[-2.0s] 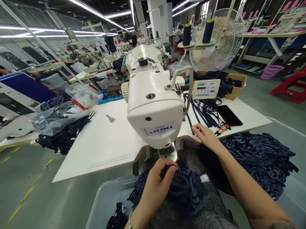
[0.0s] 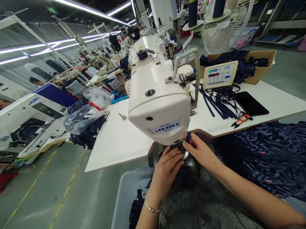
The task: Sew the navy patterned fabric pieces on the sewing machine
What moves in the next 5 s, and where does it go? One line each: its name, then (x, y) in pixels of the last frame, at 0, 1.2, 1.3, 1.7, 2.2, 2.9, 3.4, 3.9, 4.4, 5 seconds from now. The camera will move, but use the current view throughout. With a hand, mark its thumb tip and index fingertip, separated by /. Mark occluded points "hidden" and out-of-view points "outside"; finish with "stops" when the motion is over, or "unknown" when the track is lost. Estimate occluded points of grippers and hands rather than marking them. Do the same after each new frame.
left hand: (181, 161)/(185, 156) (179, 162)/(183, 157) (179, 162)/(183, 157) (181, 162)/(185, 156) (183, 161)/(186, 154) (183, 162)/(186, 153) (185, 157)/(182, 147) (184, 155)/(182, 146) (184, 157)/(181, 147) (187, 160)/(183, 148)
right hand: (184, 142)/(182, 140) (184, 143)/(187, 144) (184, 143)/(188, 145) (183, 143)/(190, 146) (182, 140)/(184, 140) (183, 139)/(185, 141) (178, 133)/(176, 132) (178, 133)/(175, 131) (179, 135)/(174, 132) (177, 133)/(171, 128)

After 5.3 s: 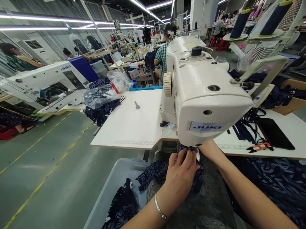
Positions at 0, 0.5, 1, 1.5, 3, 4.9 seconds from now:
navy patterned garment piece: (196, 177) (197, 176) (197, 175) (199, 179) (198, 171) (201, 165)
left hand: (197, 165)/(196, 153) (198, 162)/(196, 151) (196, 163)/(193, 151) (192, 165)/(196, 152) (194, 163)/(196, 152) (195, 180)/(197, 159)
right hand: (193, 137)/(186, 132) (193, 136)/(188, 134) (195, 137)/(194, 141) (199, 164)/(203, 172) (198, 146)/(199, 148) (248, 160)/(238, 155)

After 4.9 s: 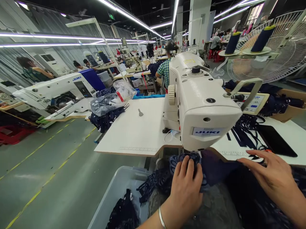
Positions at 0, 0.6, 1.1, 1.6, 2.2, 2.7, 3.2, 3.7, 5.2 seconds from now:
navy patterned garment piece: (205, 170) (185, 169) (182, 166) (185, 166) (184, 166) (182, 166) (183, 165) (183, 164) (212, 184)
left hand: (200, 185)/(200, 165) (165, 176)/(176, 162) (161, 168)/(169, 153) (186, 171)/(196, 164) (186, 169)/(197, 162) (186, 167)/(196, 159) (187, 167)/(196, 159) (186, 167)/(195, 159) (155, 176)/(152, 184)
right hand: (250, 166)/(240, 161) (215, 169)/(212, 159) (208, 157)/(205, 154) (204, 158)/(201, 151) (202, 155)/(195, 149) (200, 152)/(200, 159) (200, 151)/(203, 159) (199, 151)/(200, 158) unknown

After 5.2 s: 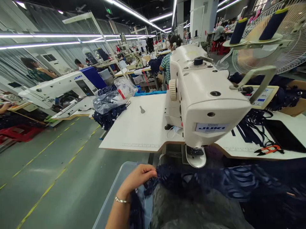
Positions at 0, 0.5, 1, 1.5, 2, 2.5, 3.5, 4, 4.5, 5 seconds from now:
navy patterned garment piece: (215, 179) (201, 181) (196, 178) (194, 179) (196, 181) (198, 182) (200, 181) (199, 184) stops
thin navy strap: hidden (137, 172) (173, 160) (197, 170) hidden hidden hidden hidden (218, 175) (231, 187)
left hand: (158, 171)/(156, 179) (128, 175)/(125, 175) (171, 160)/(171, 161) (195, 175)/(198, 179) (194, 176)/(197, 169) (196, 178)/(198, 173) (197, 177)/(197, 176) (202, 179)/(200, 180) (204, 182)/(204, 184) (206, 187)/(206, 181)

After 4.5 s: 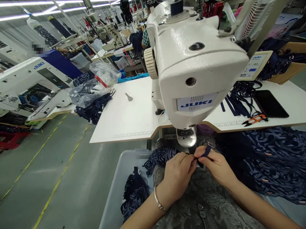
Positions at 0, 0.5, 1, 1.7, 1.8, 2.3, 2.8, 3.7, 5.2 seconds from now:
navy patterned garment piece: (189, 162) (187, 163) (187, 162) (180, 148) (180, 147) (175, 143) (170, 142) (169, 140) (196, 166)
thin navy strap: (207, 151) (219, 161) (212, 151) (194, 130) (194, 128) hidden hidden hidden hidden
left hand: (193, 161)/(194, 161) (195, 165)/(196, 159) (194, 158)/(194, 160) (188, 154)/(193, 146) (187, 153)/(194, 146) (191, 148)/(192, 139) (193, 145)/(191, 134) (192, 145)/(190, 133) (187, 157)/(185, 150)
right hand: (198, 157)/(194, 157) (201, 162)/(205, 164) (197, 154)/(197, 156) (189, 133)/(191, 131) (191, 129)/(193, 132) (191, 123)/(191, 126) (189, 120)/(183, 116) (188, 119)/(182, 113) unknown

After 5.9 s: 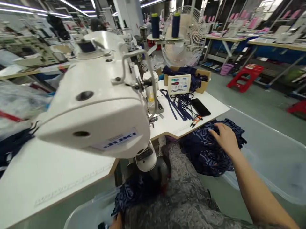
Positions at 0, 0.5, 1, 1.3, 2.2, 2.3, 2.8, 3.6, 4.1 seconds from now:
navy patterned garment piece: (131, 202) (116, 216) stops
navy patterned garment piece: (210, 135) (203, 159) (150, 190) (145, 206) (156, 188) (157, 184) (156, 169) (154, 173) (154, 173)
right hand: (207, 131)/(208, 131) (200, 157)/(201, 159) (163, 190)/(157, 176) (154, 202)/(149, 201) (162, 188)/(161, 189) (161, 178)/(160, 179) (154, 154)/(156, 153) (151, 150)/(153, 156) (151, 150)/(151, 155)

